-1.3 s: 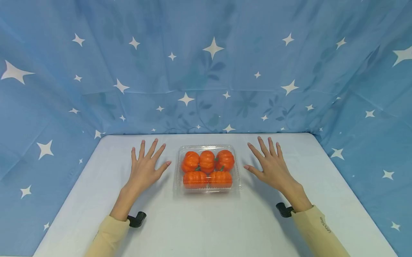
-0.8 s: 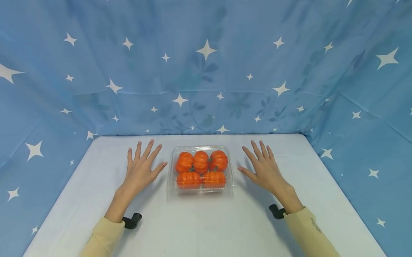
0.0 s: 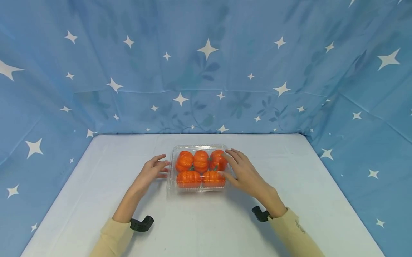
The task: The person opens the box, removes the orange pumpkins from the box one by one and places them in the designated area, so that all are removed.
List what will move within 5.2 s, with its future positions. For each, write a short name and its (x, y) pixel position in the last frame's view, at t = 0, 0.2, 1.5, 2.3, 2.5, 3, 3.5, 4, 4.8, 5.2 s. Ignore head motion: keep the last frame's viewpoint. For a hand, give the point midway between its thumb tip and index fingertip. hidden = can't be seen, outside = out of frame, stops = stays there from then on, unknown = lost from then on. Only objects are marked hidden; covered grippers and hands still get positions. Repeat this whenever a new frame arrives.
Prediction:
left hand: (169, 159) (169, 160) (171, 163) stops
right hand: (224, 165) (216, 168) (179, 181) (179, 181) (179, 180) (180, 178) (179, 175) (179, 176) (180, 177) (190, 178)

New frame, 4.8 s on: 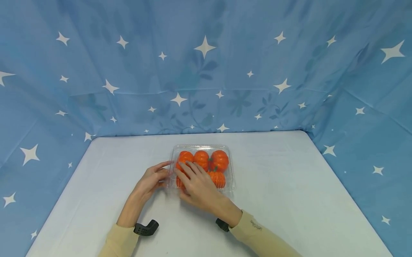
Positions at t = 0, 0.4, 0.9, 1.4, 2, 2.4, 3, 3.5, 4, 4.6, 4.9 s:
right hand: (181, 180) (191, 180) (202, 180) (209, 180) (220, 178) (225, 176) (226, 178) (230, 178) (229, 174) (233, 159) (234, 149)

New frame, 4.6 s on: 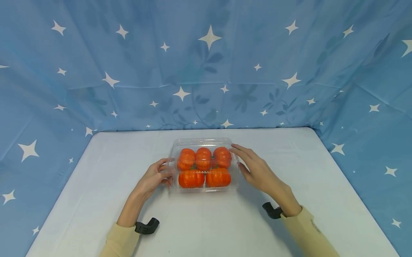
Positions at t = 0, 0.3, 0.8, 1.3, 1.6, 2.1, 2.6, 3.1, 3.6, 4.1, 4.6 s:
clear plastic clamshell box: (204, 166) (204, 166) (202, 166) (202, 166) (202, 166) (200, 167) (199, 174) stops
right hand: (238, 157) (239, 146) (239, 138) (236, 135) (236, 130) (230, 128) (227, 137) (229, 143) (229, 146) (233, 148) (231, 162)

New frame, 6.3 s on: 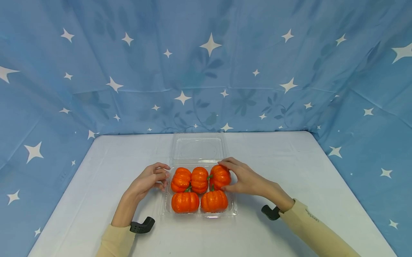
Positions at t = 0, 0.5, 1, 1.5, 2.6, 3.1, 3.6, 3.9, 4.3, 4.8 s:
small orange pumpkin: (220, 177) (223, 176) (225, 174) (227, 173) (234, 160) (239, 155) (243, 153) stops
right hand: (223, 176) (226, 175) (231, 174) (234, 174) (244, 163) (250, 160) (253, 156) (251, 155) stops

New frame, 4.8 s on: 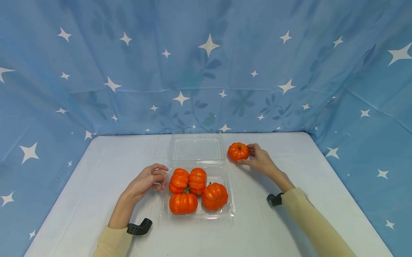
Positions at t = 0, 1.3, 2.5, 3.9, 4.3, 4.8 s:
right hand: (247, 154) (245, 150) (219, 179) (213, 195) (213, 198) (213, 200)

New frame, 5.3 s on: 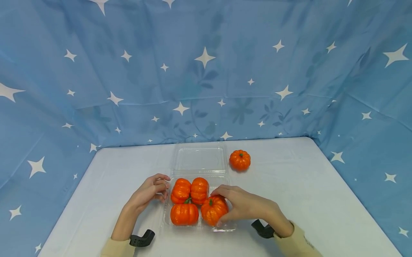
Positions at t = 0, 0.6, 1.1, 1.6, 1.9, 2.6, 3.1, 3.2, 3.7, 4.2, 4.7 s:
small orange pumpkin: (214, 211) (214, 212) (214, 206) (217, 195) (221, 189) (230, 174) (241, 164) (244, 161) (256, 155) (262, 158) (261, 161)
right hand: (217, 213) (219, 213) (219, 206) (222, 196) (226, 190) (237, 177) (249, 166) (252, 164) (263, 157) (269, 159) (267, 163)

